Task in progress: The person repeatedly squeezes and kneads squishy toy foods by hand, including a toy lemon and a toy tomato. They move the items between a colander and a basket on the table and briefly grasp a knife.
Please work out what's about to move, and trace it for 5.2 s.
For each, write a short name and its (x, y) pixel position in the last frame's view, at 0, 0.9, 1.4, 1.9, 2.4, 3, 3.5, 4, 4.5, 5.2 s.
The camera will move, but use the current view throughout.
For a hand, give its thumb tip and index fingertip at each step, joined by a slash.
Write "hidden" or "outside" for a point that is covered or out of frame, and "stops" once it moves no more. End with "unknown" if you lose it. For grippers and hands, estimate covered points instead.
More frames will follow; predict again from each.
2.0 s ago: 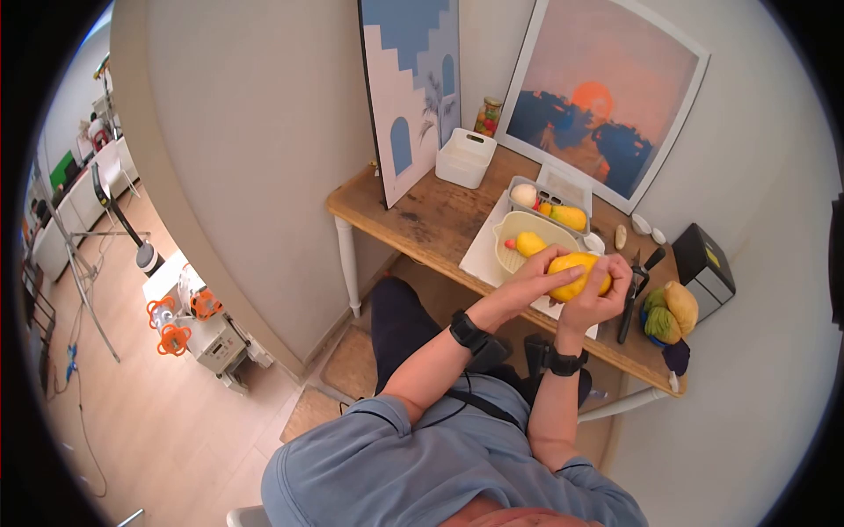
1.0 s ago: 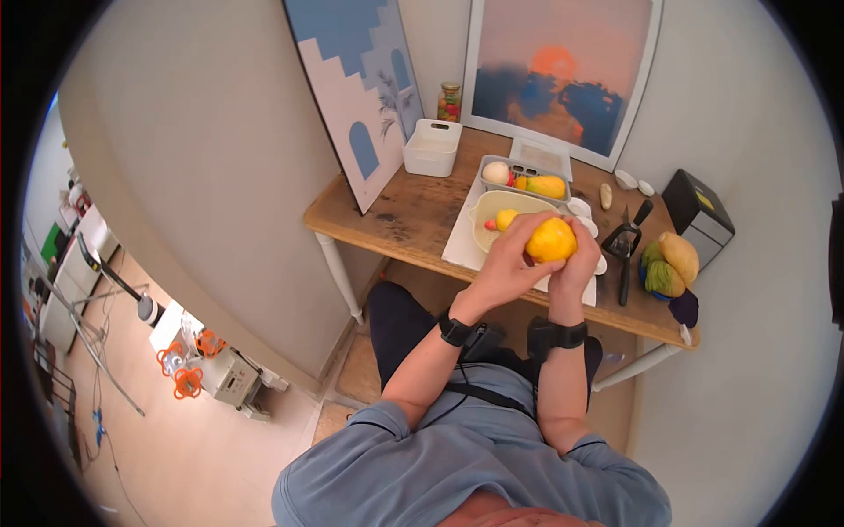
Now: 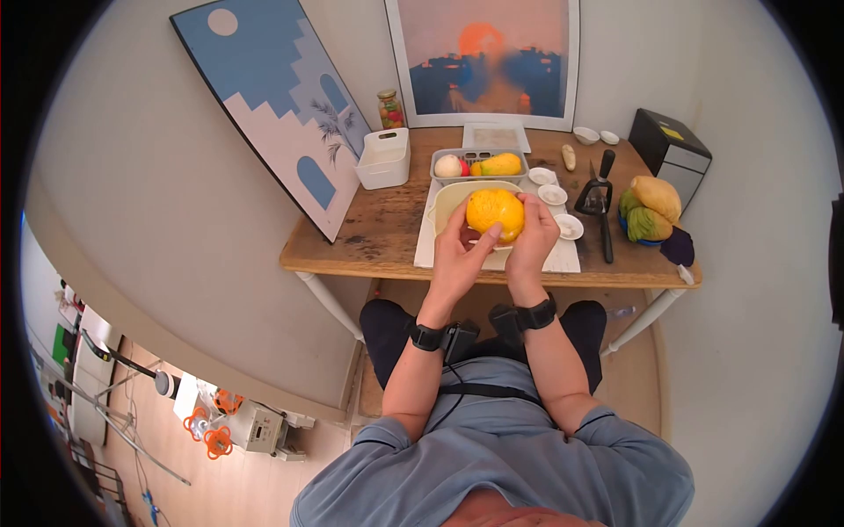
orange-yellow toy mango: (494, 215) (435, 226) (434, 210) (433, 225) (468, 235) (476, 227) (423, 227) (430, 214) (470, 229) (498, 236)
left hand: (497, 225)/(484, 201) (432, 207)/(410, 198) (436, 206)/(421, 182) (406, 207)/(426, 195) (426, 205)/(452, 218) (474, 224)/(478, 216) (394, 206)/(409, 206) (438, 213)/(406, 180) (475, 225)/(471, 202) (506, 236)/(493, 208)
right hand: (536, 198)/(517, 197) (446, 254)/(449, 200) (436, 236)/(454, 234) (445, 227)/(454, 220) (455, 226)/(481, 198) (524, 206)/(508, 207) (437, 234)/(451, 242) (461, 215)/(443, 251) (476, 211)/(484, 198) (521, 199)/(510, 211)

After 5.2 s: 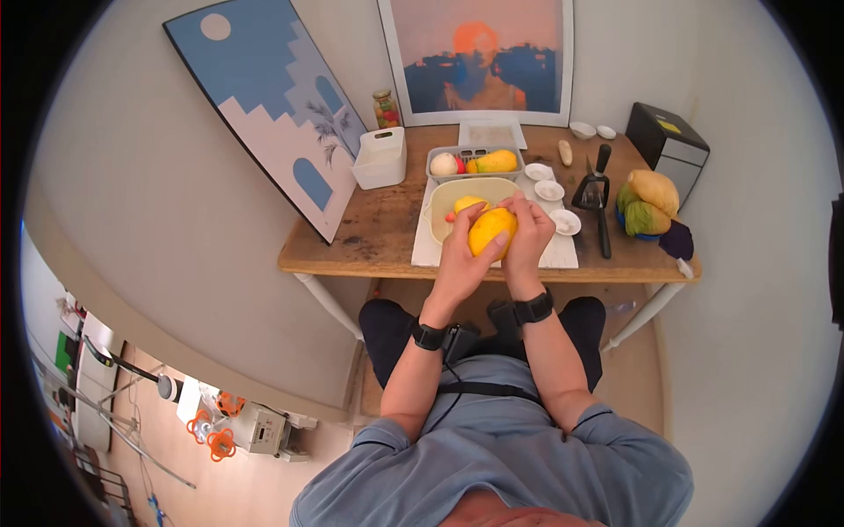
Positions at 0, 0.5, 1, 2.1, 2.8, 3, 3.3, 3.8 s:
orange-yellow toy mango: (492, 233) (475, 162) (486, 159) (484, 170) (494, 163) (495, 168) (495, 166) (485, 164)
left hand: (500, 233)/(486, 206) (462, 130)/(474, 147) (477, 125)/(485, 154) (469, 126)/(472, 143) (486, 149)/(481, 121) (478, 131)/(477, 137) (485, 138)/(480, 133) (481, 134)/(472, 130)
right hand: (514, 196)/(504, 208) (475, 141)/(479, 140) (488, 136)/(492, 141) (482, 124)/(482, 129) (485, 125)/(489, 125) (475, 139)/(477, 121) (495, 114)/(488, 124) (478, 127)/(478, 120)

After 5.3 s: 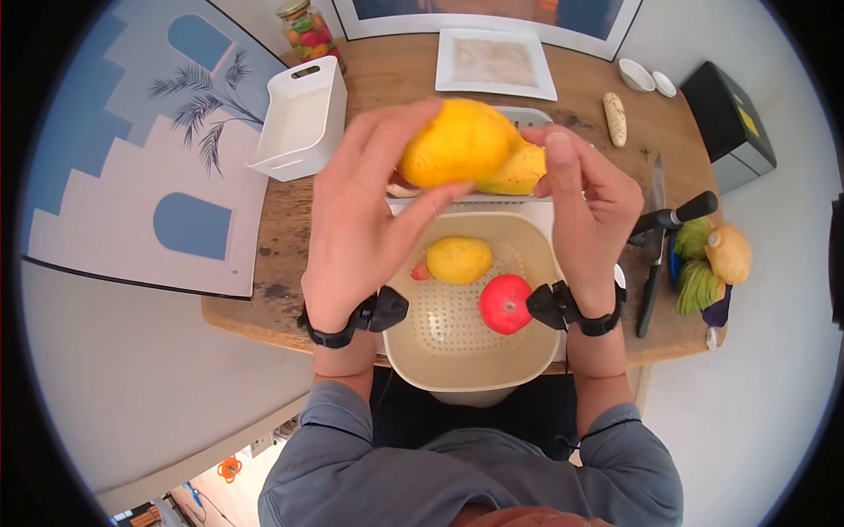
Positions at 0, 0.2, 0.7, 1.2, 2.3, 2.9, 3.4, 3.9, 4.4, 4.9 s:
orange-yellow toy mango: (458, 142) (428, 119) (449, 120) stops
pale yellow toy mango: (459, 260) (459, 260) (459, 260) hidden (464, 248) (496, 247) (521, 244) (496, 205) (507, 278) (483, 230)
left hand: (457, 197)/(447, 112) (426, 154)/(422, 94) (431, 211)/(451, 157) (465, 290)/(463, 265) (259, 377)/(251, 341) (483, 297)/(457, 211) (528, 291)/(537, 183) (497, 231)/(466, 150) (499, 293)/(493, 228) (496, 230)/(444, 210)
right hand: (556, 140)/(539, 135) (548, 150)/(536, 145) (505, 266)/(498, 248) (409, 307)/(391, 265) (476, 271)/(462, 212) (502, 276)/(521, 189) (541, 209)/(527, 180) (468, 244)/(501, 135) (505, 219)/(521, 247) (464, 298)/(494, 171)

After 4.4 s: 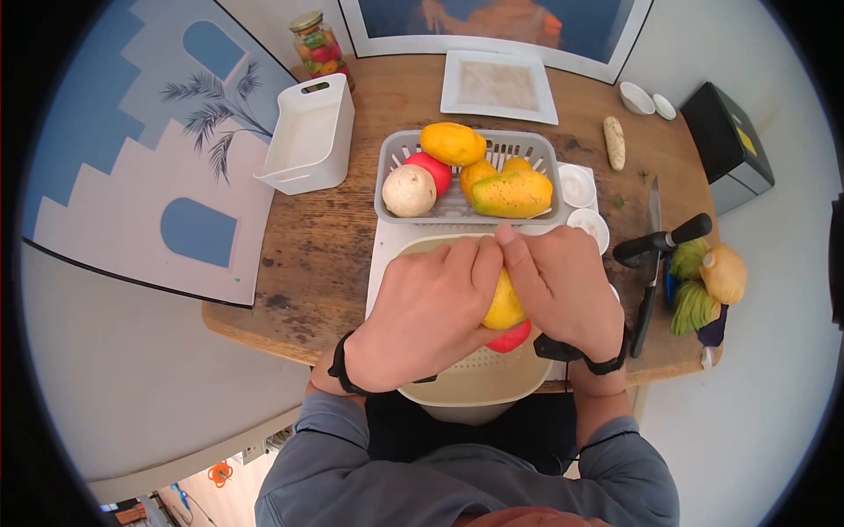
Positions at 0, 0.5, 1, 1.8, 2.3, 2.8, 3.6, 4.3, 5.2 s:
pale yellow toy mango: (501, 298) (479, 252) (513, 270) (513, 345) (504, 312) (494, 263) (504, 277) (489, 252) (472, 220)
left hand: (493, 312)/(489, 250) (490, 253)/(443, 232) (526, 323)/(487, 208) (511, 467)/(488, 266) (532, 342)/(507, 260) (528, 319)/(489, 210) (535, 327)/(497, 220) (495, 254)/(459, 212) (471, 246)/(451, 188)
right hand: (500, 242)/(516, 269) (458, 315)/(490, 198) (514, 281)/(530, 203) (563, 404)/(549, 300) (535, 318)/(523, 249) (528, 229)/(501, 213) (539, 287)/(525, 235) (484, 271)/(510, 196) (445, 269)/(471, 177)

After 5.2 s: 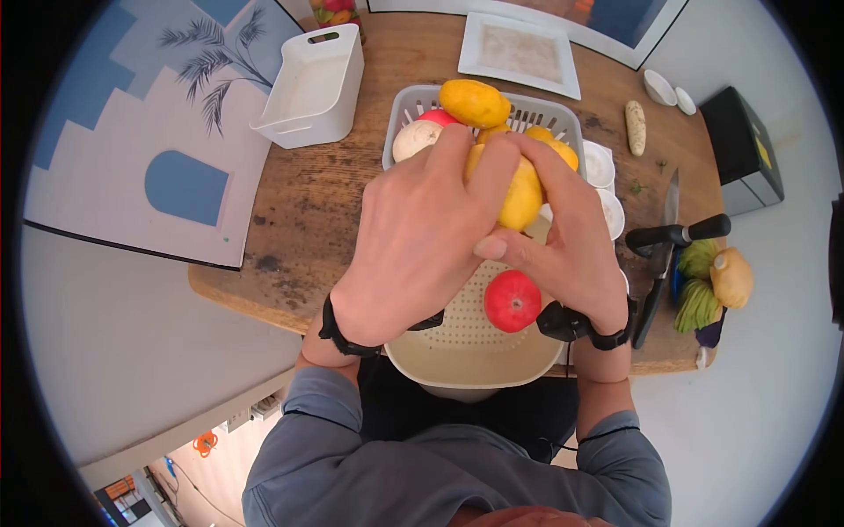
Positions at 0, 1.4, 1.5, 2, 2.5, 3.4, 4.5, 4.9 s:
pale yellow toy mango: (509, 186) (529, 198) (516, 182) (530, 192) (522, 164) (479, 154) (503, 161) (556, 256)
left hand: (500, 215)/(488, 146) (502, 235)/(498, 170) (492, 230)/(470, 166) (521, 247)/(516, 115) (509, 148)/(494, 102) (476, 190)/(479, 125) (504, 193)/(492, 128) (576, 219)/(584, 194)
right hand: (474, 239)/(510, 137) (521, 202)/(552, 146) (493, 217)/(529, 136) (584, 141)/(509, 150) (524, 198)/(532, 113) (573, 165)/(575, 148) (563, 159)/(583, 133) (525, 288)/(578, 203)

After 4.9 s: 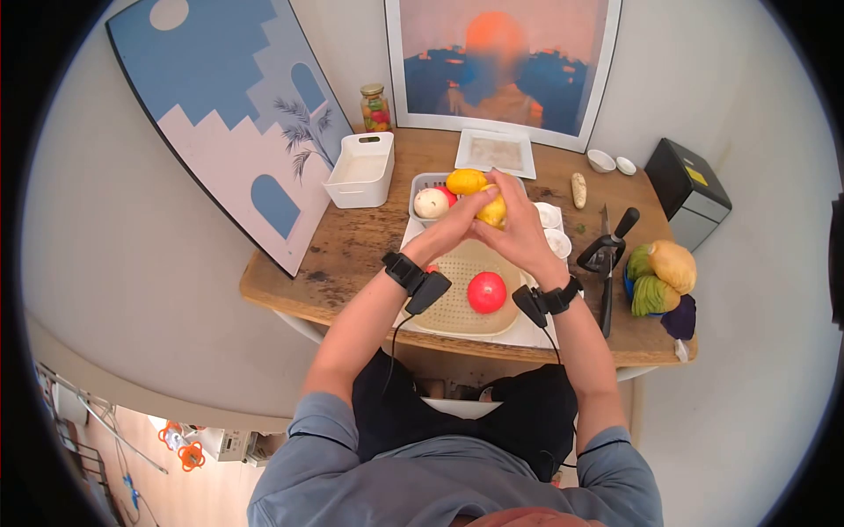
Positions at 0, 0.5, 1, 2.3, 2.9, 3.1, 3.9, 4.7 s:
pale yellow toy mango: (491, 208) (488, 205) (483, 198) (498, 201) (488, 204) (486, 196) (473, 208) (481, 327)
left hand: (492, 185)/(504, 189) (470, 180)/(494, 176) (463, 166)/(488, 171) (479, 176)/(500, 193) (470, 175)/(486, 205) (503, 198)/(473, 187) (450, 177)/(465, 202) (468, 300)/(467, 332)
right hand: (477, 221)/(489, 176) (503, 188)/(496, 172) (481, 214)/(511, 172) (491, 200)/(516, 182) (482, 201)/(499, 179) (510, 175)/(499, 178) (481, 186)/(476, 191) (502, 302)/(494, 302)

